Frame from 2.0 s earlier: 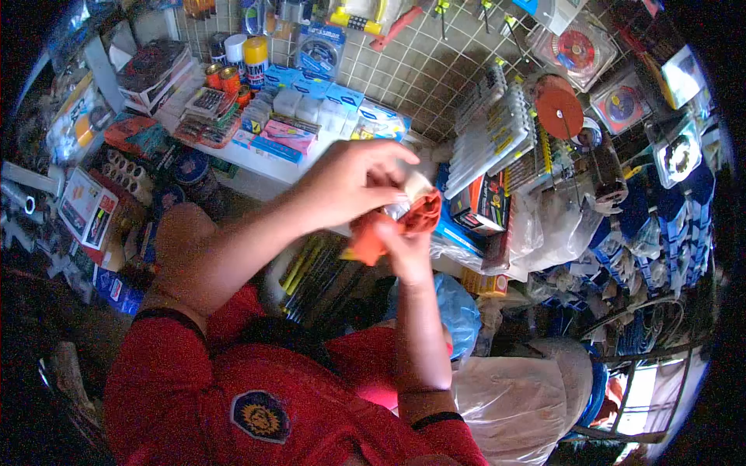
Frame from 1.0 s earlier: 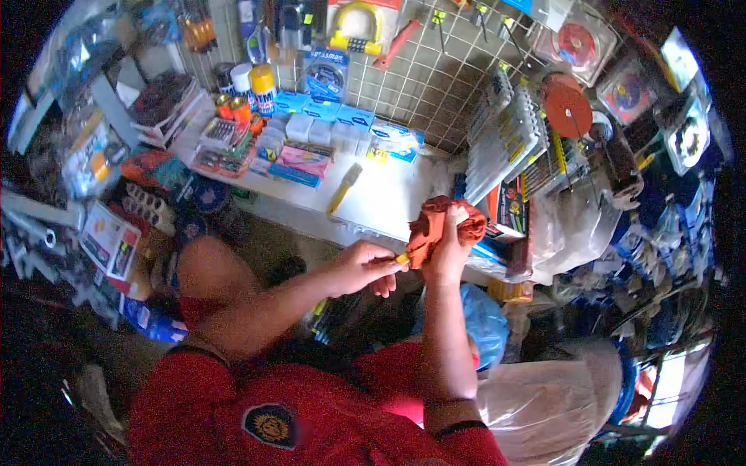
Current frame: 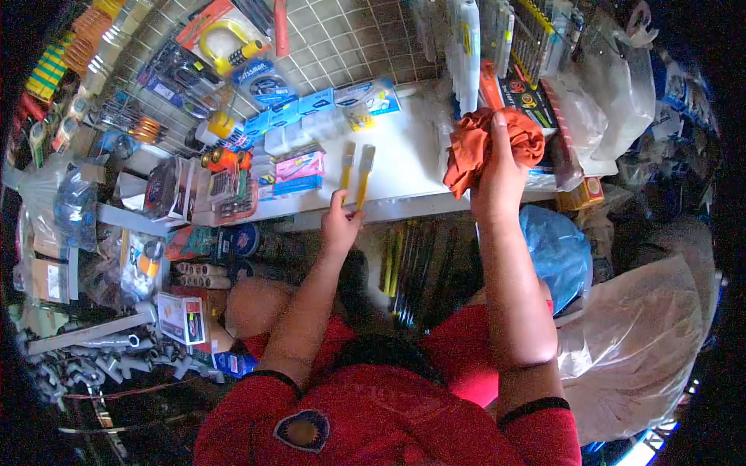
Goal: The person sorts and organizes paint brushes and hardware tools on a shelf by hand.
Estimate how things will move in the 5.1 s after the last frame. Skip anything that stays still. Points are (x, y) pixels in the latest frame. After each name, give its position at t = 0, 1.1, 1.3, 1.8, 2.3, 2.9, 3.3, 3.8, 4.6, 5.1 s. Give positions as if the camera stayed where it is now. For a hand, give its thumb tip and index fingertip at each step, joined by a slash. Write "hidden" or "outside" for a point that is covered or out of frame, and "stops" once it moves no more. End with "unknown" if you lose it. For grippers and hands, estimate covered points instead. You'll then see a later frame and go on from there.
orange cloth: (490, 147) (417, 202) (408, 226) (377, 218) (361, 206) (393, 225) (417, 223) (432, 170) (446, 170) (481, 138)
yellow-handled paint brush: (364, 175) (377, 191) (386, 185) (371, 170) (355, 163) (353, 173) stops
yellow-handled paint brush: hidden hidden hidden hidden hidden hidden outside hidden (391, 233) (387, 176)
left hand: (362, 214)/(348, 194) (343, 204)/(340, 194) (338, 202)/(335, 195) (352, 211)/(348, 191) (348, 212)/(344, 195) unknown
right hand: (501, 121)/(495, 118) (401, 199)/(411, 198) (401, 206)/(407, 188) (368, 192)/(382, 172) (352, 178)/(366, 158) (369, 217)/(388, 219) (396, 215)/(413, 215) (456, 124)/(406, 122) (451, 145)/(440, 146) (522, 112)/(485, 103)

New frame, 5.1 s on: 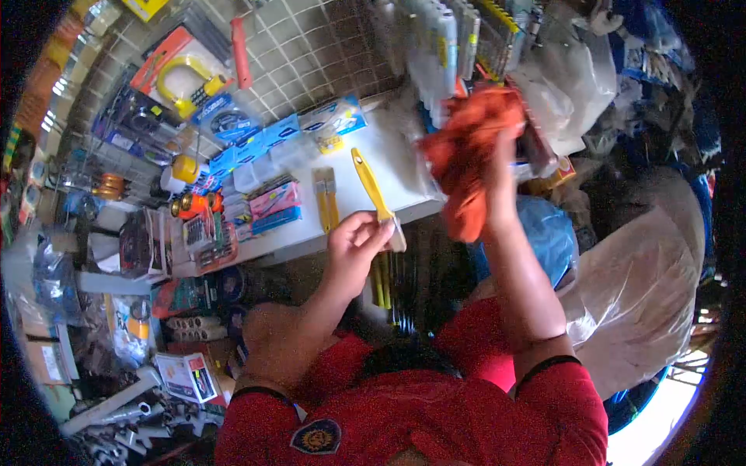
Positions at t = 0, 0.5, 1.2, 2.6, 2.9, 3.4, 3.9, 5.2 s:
orange cloth: (472, 151) (366, 234) (392, 228) (403, 231) (407, 237) (421, 234) (420, 235) (369, 248)
yellow-handled paint brush: (378, 200) (339, 224) (297, 202) (309, 201) stops
left hand: (388, 226)/(388, 220) (340, 234)/(341, 221) (291, 221)/(292, 219) (181, 166)/(180, 173) unknown
right hand: (510, 122)/(470, 116) (350, 233)/(369, 241) (376, 225)/(388, 228) (402, 249)/(407, 237) (397, 250)/(401, 242) (403, 244)/(411, 243) (404, 243)/(413, 241) (390, 276)/(389, 259)

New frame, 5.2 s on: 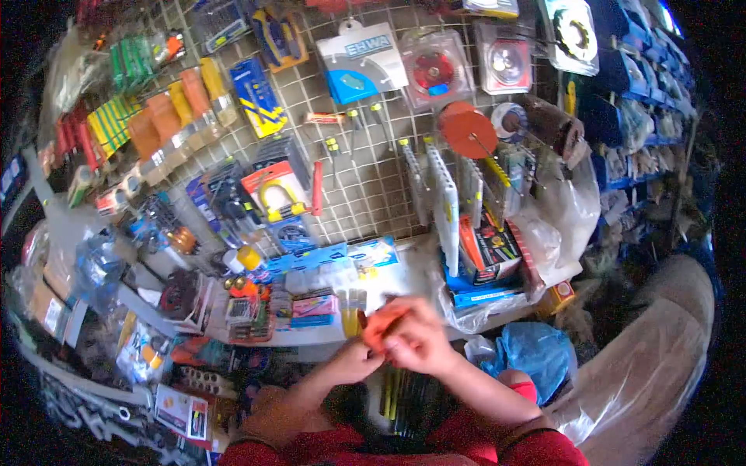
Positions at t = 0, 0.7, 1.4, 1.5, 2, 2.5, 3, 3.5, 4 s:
orange cloth: (380, 325) (384, 356) (378, 366) (377, 365) (379, 360) (385, 328) (459, 280) (423, 302) (429, 303)
yellow-handled paint brush: hidden (358, 334) (351, 343) (343, 330) (303, 308) (384, 354) (374, 321) (374, 314) (367, 305)
left hand: (386, 353)/(391, 343) (360, 348)/(363, 341) (359, 350)/(363, 341) (342, 330)/(343, 325) (288, 304)/(307, 304) (383, 348)/(384, 344) (374, 339)/(363, 321) (370, 324)/(367, 319) (380, 326)/(376, 319)
right hand: (389, 342)/(391, 334) (373, 353)/(373, 341) (364, 366)/(359, 359) (365, 358)/(361, 349) (377, 354)/(372, 348) (381, 339)/(387, 308) (464, 269)/(459, 261) (417, 297)/(418, 283) (424, 299)/(425, 283)

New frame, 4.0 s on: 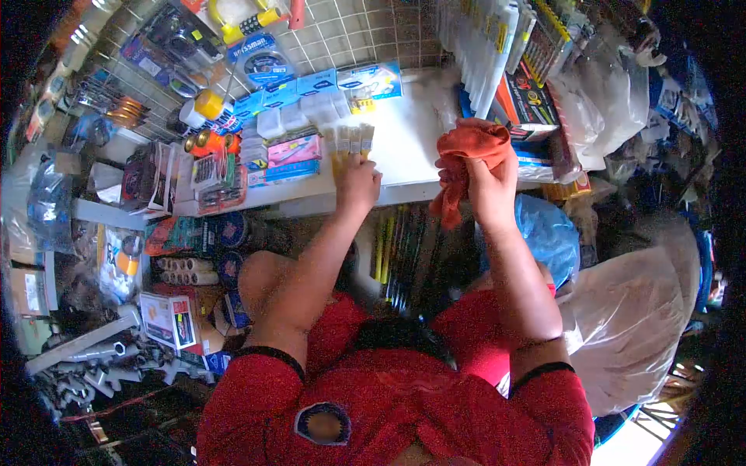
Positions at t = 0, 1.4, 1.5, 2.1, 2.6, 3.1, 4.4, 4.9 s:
orange cloth: (469, 156) (456, 144) (456, 145) (471, 147) (466, 153) (384, 226) (379, 230) (388, 195)
right hand: (462, 150)/(463, 127) (455, 133)/(448, 123) (450, 136)/(446, 119) (472, 127)/(463, 115) (472, 128)/(454, 116) (384, 248)/(368, 203) (353, 219)/(351, 217) (414, 156)/(375, 161)

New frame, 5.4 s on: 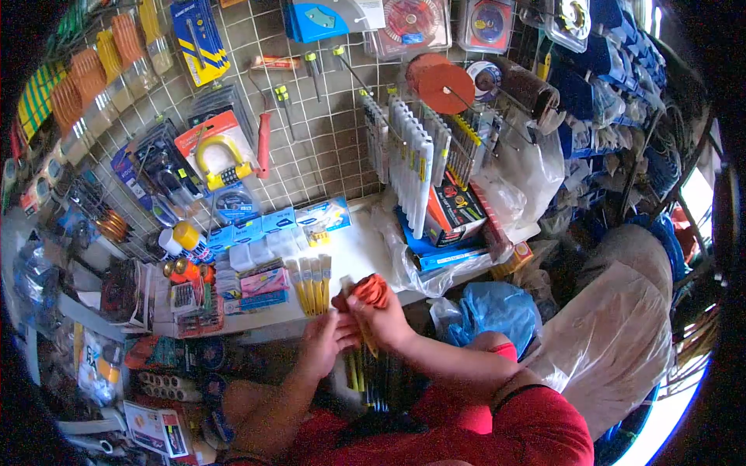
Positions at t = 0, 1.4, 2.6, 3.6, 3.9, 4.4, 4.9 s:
orange cloth: (365, 294) (395, 264) (386, 281) (384, 286) (383, 283) (394, 273) (395, 274)
yellow-handled paint brush: (359, 317) (298, 287) (298, 287) (297, 287) (293, 280) (306, 272) (302, 291)
left hand: (336, 315)/(345, 317) (300, 299)/(313, 313) (306, 310)/(300, 322) (308, 307)/(302, 323) (302, 284)/(290, 283) (310, 277)/(302, 277) (298, 285)/(297, 278)
right hand: (349, 301)/(353, 294) (405, 241)/(407, 238) (390, 257)/(390, 253) (387, 261)/(387, 256) (385, 259)/(386, 255) (396, 247)/(396, 249) (397, 251)/(396, 251)

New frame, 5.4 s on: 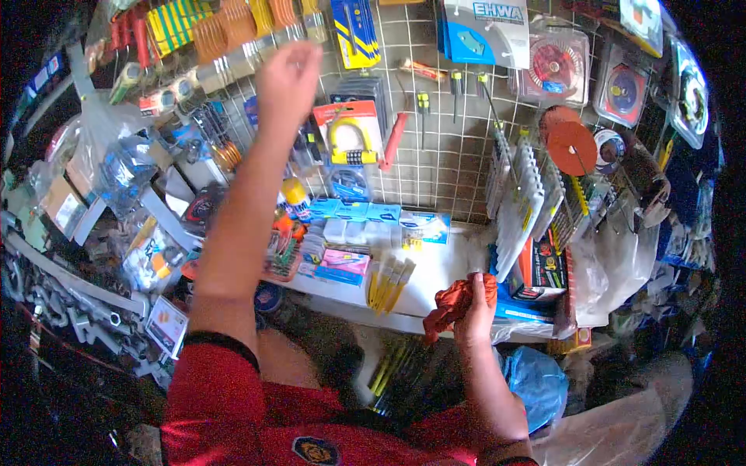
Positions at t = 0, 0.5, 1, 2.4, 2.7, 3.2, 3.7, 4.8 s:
orange cloth: (457, 303) (474, 298) (469, 304) (399, 350) (380, 327) (397, 319) (423, 307) (443, 310)
yellow-handled paint brush: hidden outside (261, 0) (373, 298) (361, 286) (376, 278) (397, 307) (421, 319)
left hand: (319, 52)/(311, 46) outside/(295, 9) outside/(262, 8) (384, 315)/(385, 290) (368, 290)/(360, 267) (374, 285)/(386, 289) (393, 315)/(403, 310) (409, 331)/(413, 317)
right hand: (478, 276)/(473, 278) (493, 271)/(490, 275) (489, 274)/(486, 281) (388, 325)/(390, 323) (382, 320)/(379, 314) (391, 318)/(389, 311) (444, 299)/(433, 281) (446, 298)/(450, 286)

